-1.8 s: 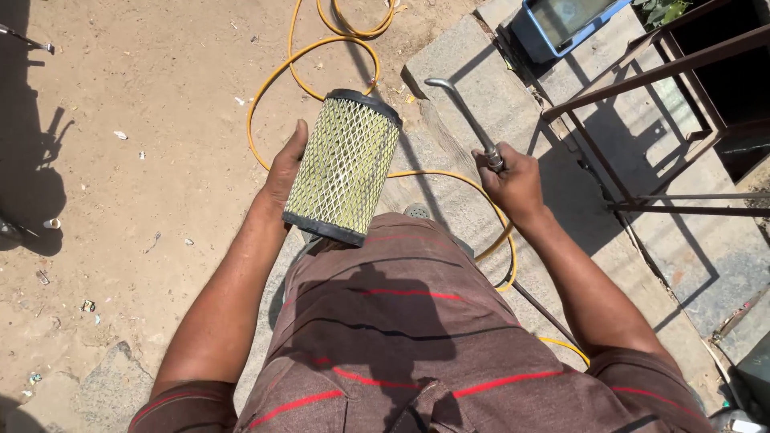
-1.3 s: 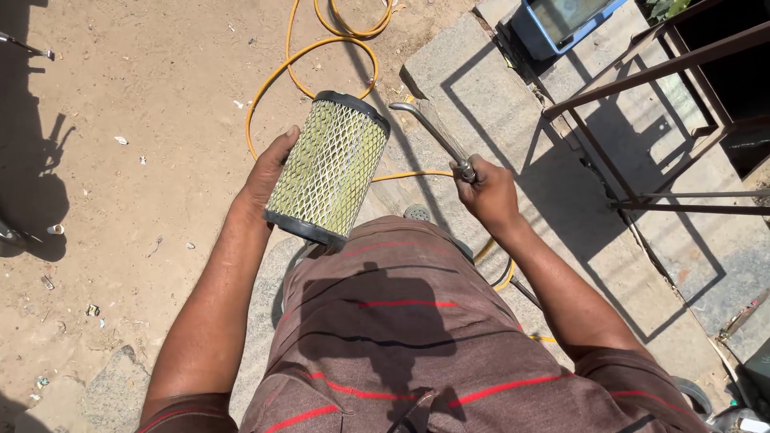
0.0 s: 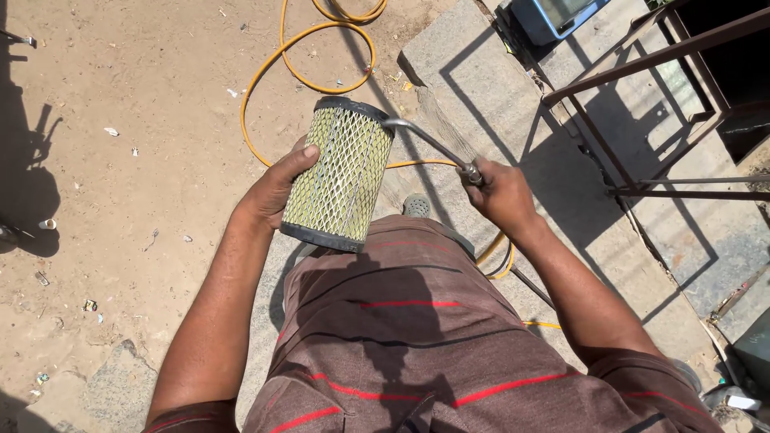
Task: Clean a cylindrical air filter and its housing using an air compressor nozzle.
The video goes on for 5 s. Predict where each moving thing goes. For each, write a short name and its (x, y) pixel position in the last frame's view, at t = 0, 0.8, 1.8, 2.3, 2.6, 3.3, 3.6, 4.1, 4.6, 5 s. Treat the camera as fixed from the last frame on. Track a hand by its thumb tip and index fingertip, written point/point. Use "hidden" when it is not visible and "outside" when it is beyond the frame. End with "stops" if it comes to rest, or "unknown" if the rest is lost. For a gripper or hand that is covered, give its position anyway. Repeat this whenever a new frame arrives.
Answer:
cylindrical mesh air filter: (338, 174) (333, 161) (329, 149) (330, 145) (330, 152) (331, 146) (332, 146) (327, 140) (324, 124) (322, 112)
metal air nozzle on yellow hose: (443, 150) (431, 160) (405, 201) (407, 196) (404, 204) (446, 134) (426, 159) (453, 126) (443, 136) (436, 136)
left hand: (315, 150)/(330, 133) (304, 130)/(324, 134) (296, 111)/(321, 117) (300, 101)/(325, 107) (304, 105)/(329, 112) (301, 98)/(329, 106) (302, 100)/(331, 106) (294, 93)/(320, 103) (294, 97)/(317, 90) (333, 165)/(356, 90)
right hand: (456, 199)/(467, 197) (449, 207)/(458, 197) (437, 210)/(439, 198) (439, 205)/(445, 202) (438, 219)/(444, 209) (459, 168)/(470, 178) (452, 173)/(469, 183) (453, 169)/(464, 177) (439, 195)/(449, 190) (442, 183)/(456, 186)

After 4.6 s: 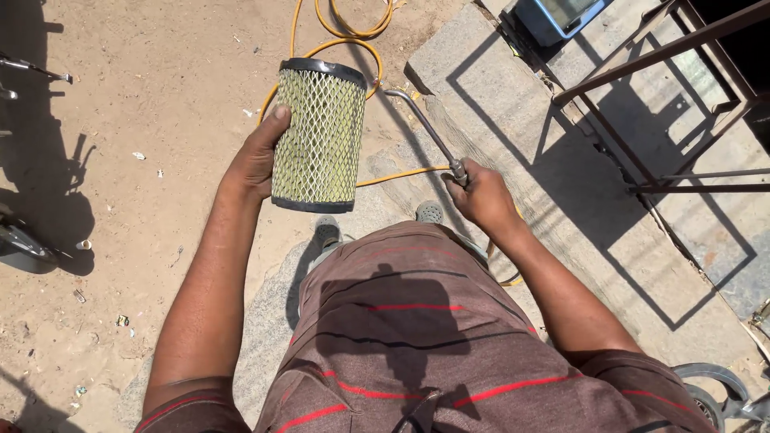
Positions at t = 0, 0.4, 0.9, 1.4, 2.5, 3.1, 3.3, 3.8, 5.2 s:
cylindrical mesh air filter: (319, 135) (313, 123) (293, 94) (309, 44) (292, 37) (300, 69) (269, 46) (246, 27) (164, 191)
metal air nozzle on yellow hose: (437, 140) (430, 140) (428, 148) (443, 134) (388, 116) (391, 107) (376, 99) (367, 87) (282, 163)
left hand: (287, 111)/(311, 104) (329, 174)/(341, 99) (325, 116)/(224, 52) (253, 34)/(286, 27) (265, 57)/(237, 15) (216, 83)/(154, 5) outside outside (14, 201)/(19, 175)
right hand: (437, 198)/(446, 192) (439, 185)/(453, 188) (443, 190)/(456, 185) (447, 178)/(467, 185) (393, 138)/(401, 152) (403, 107)/(395, 115) (397, 104)/(399, 124) (392, 94)/(390, 112) (295, 157)/(303, 162)

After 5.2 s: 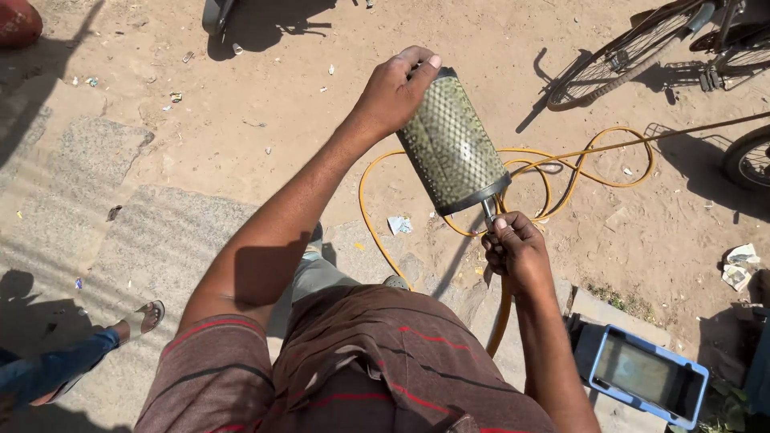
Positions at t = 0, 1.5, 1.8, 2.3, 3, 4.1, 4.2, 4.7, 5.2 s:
cylindrical mesh air filter: (450, 142) (365, 107) (370, 101) (429, 133) (438, 134) (441, 148) (440, 144) (445, 138) (442, 126)
metal air nozzle on yellow hose: (488, 212) (427, 177) (433, 181) (463, 210) (480, 227) (480, 221) (480, 223) (479, 221) (488, 218)
left hand: (436, 63)/(433, 58) (339, 27)/(329, 23) (333, 22)/(333, 30) (415, 57)/(411, 59) (417, 46)/(419, 51) (429, 76)/(423, 77) (431, 72)/(424, 72) (421, 61)/(421, 69) (402, 45)/(415, 66)
right hand: (499, 219)/(495, 226) (441, 186)/(439, 194) (453, 196)/(451, 204) (473, 217)/(470, 224) (496, 248)/(495, 252) (490, 233)/(489, 238) (492, 234)/(492, 240) (492, 233)/(491, 240) (502, 236)/(503, 243)

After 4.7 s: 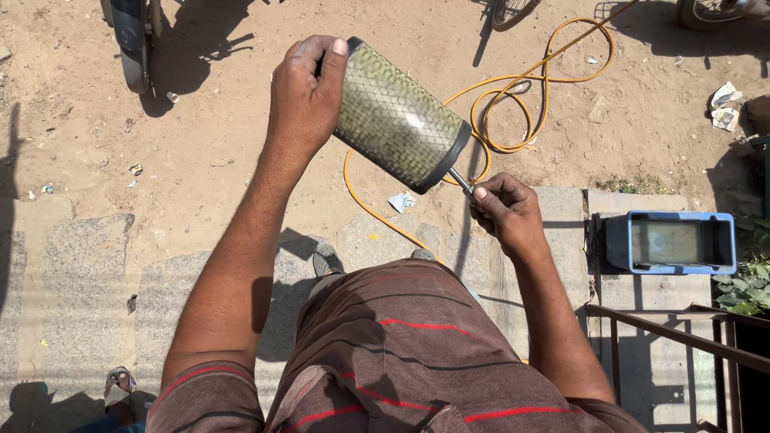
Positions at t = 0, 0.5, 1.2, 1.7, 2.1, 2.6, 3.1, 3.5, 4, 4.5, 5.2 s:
cylindrical mesh air filter: (396, 117) (388, 105) (402, 141) (416, 140) (425, 156) (431, 120) (434, 108) (422, 102) (393, 120) (416, 119) (417, 119)
metal air nozzle on yellow hose: (462, 183) (469, 177) (466, 192) (474, 201) (480, 214) (477, 178) (480, 168) (466, 164) (449, 170) (461, 172) (485, 185)
left hand: (339, 45)/(341, 51) (310, 36)/(334, 50) (370, 73)/(351, 61) (374, 78)/(361, 72) (388, 83)/(379, 76) (391, 58)/(383, 53) (395, 39)/(382, 28) (380, 32)/(368, 22) (350, 47)/(335, 40) (375, 55)/(360, 48) (363, 44)/(360, 37)
right hand: (478, 190)/(480, 197) (489, 189)/(492, 196) (482, 201)/(484, 207) (489, 210)/(490, 215) (488, 216)/(489, 222) (488, 181)/(488, 186) (490, 168)/(491, 171) (475, 158)/(477, 166) (461, 168)/(464, 175) (471, 173)/(473, 181) (510, 205)/(510, 211)

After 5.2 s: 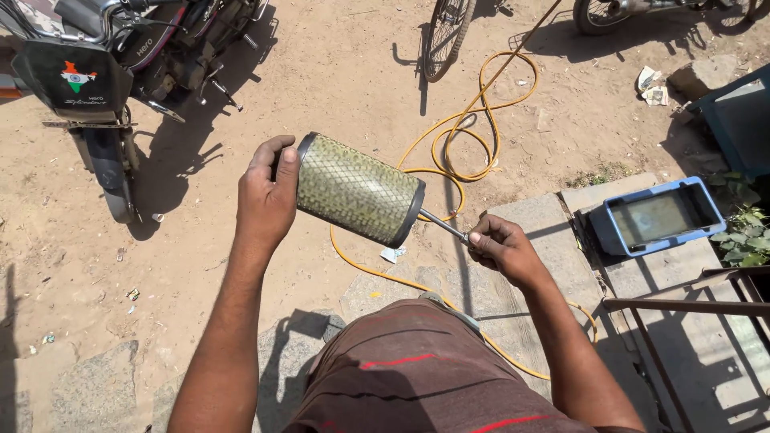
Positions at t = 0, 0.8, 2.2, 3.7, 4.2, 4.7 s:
cylindrical mesh air filter: (356, 190) (347, 189) (335, 173) (364, 173) (342, 179) (340, 193)
metal air nozzle on yellow hose: (443, 225) (435, 217) (431, 208) (436, 208) (424, 204) (430, 217)
left hand: (290, 147)/(290, 140) (275, 145)/(281, 140) (260, 150)/(264, 136) (297, 137)/(298, 132) (283, 140)/(273, 136) (285, 149)/(281, 145)
right hand: (470, 237)/(473, 242) (458, 227)/(461, 232) (458, 220)/(460, 224) (437, 209)/(441, 213) (443, 213)/(447, 218) (459, 225)/(462, 229)

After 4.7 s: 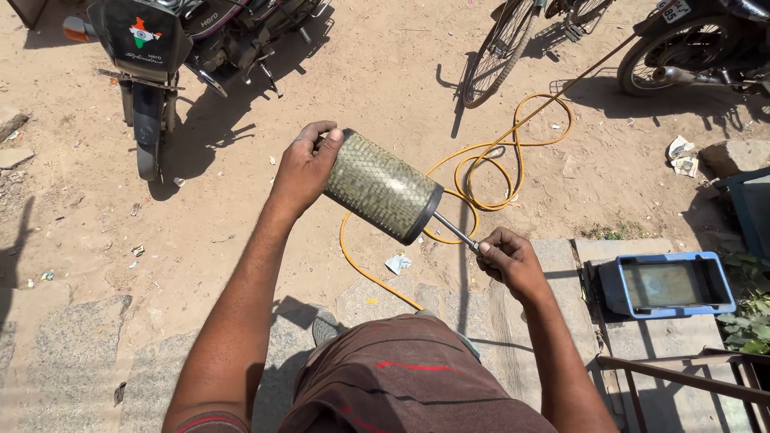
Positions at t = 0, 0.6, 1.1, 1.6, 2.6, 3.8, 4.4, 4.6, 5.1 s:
cylindrical mesh air filter: (379, 186) (390, 164) (387, 176) (397, 200) (366, 161) (331, 207) (349, 200) (350, 204) (352, 226)
metal air nozzle on yellow hose: (456, 231) (466, 222) (446, 217) (460, 237) (402, 252) (430, 212) (407, 249) (426, 211) (433, 219)
left hand: (340, 132)/(333, 128) (310, 119)/(329, 122) (347, 124)/(336, 124) (364, 132)/(353, 122) (328, 138)/(354, 129) (303, 175)/(333, 182) (318, 174)/(344, 186) (317, 182)/(339, 190) (327, 206)/(349, 211)
right hand: (484, 245)/(485, 249) (496, 240)/(499, 245) (453, 213)/(459, 221) (457, 231)/(461, 237) (399, 287)/(409, 299) (420, 250)/(427, 257) (429, 252)/(432, 255) (431, 245)/(435, 250) (425, 253)/(430, 259)

